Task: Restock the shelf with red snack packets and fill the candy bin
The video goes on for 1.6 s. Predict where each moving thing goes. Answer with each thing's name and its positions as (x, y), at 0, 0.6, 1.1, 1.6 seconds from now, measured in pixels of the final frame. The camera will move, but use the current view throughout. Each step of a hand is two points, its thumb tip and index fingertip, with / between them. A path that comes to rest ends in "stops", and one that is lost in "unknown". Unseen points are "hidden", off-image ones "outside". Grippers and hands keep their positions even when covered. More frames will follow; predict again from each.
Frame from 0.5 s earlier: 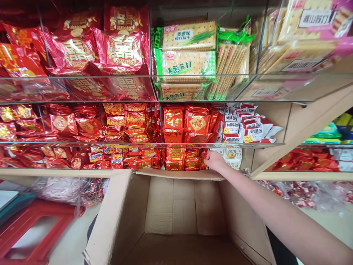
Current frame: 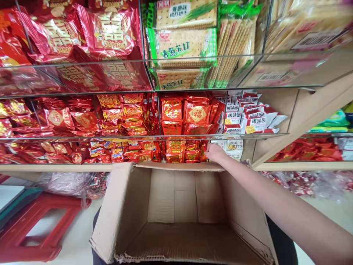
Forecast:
right hand: (206, 153)/(207, 152) (203, 154)/(207, 152) (205, 153)/(206, 154) (195, 159)/(191, 152)

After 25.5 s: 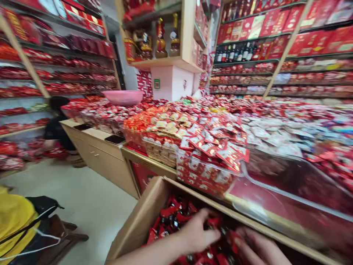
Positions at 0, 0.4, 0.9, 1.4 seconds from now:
red and black wrapped candy: hidden (239, 236) (261, 227) (254, 160)
red wrapped candy: hidden (214, 215) (207, 201) (206, 182)
left hand: (222, 234)/(218, 220) (230, 228)/(220, 225) (221, 206)/(224, 216) (211, 182)/(212, 180)

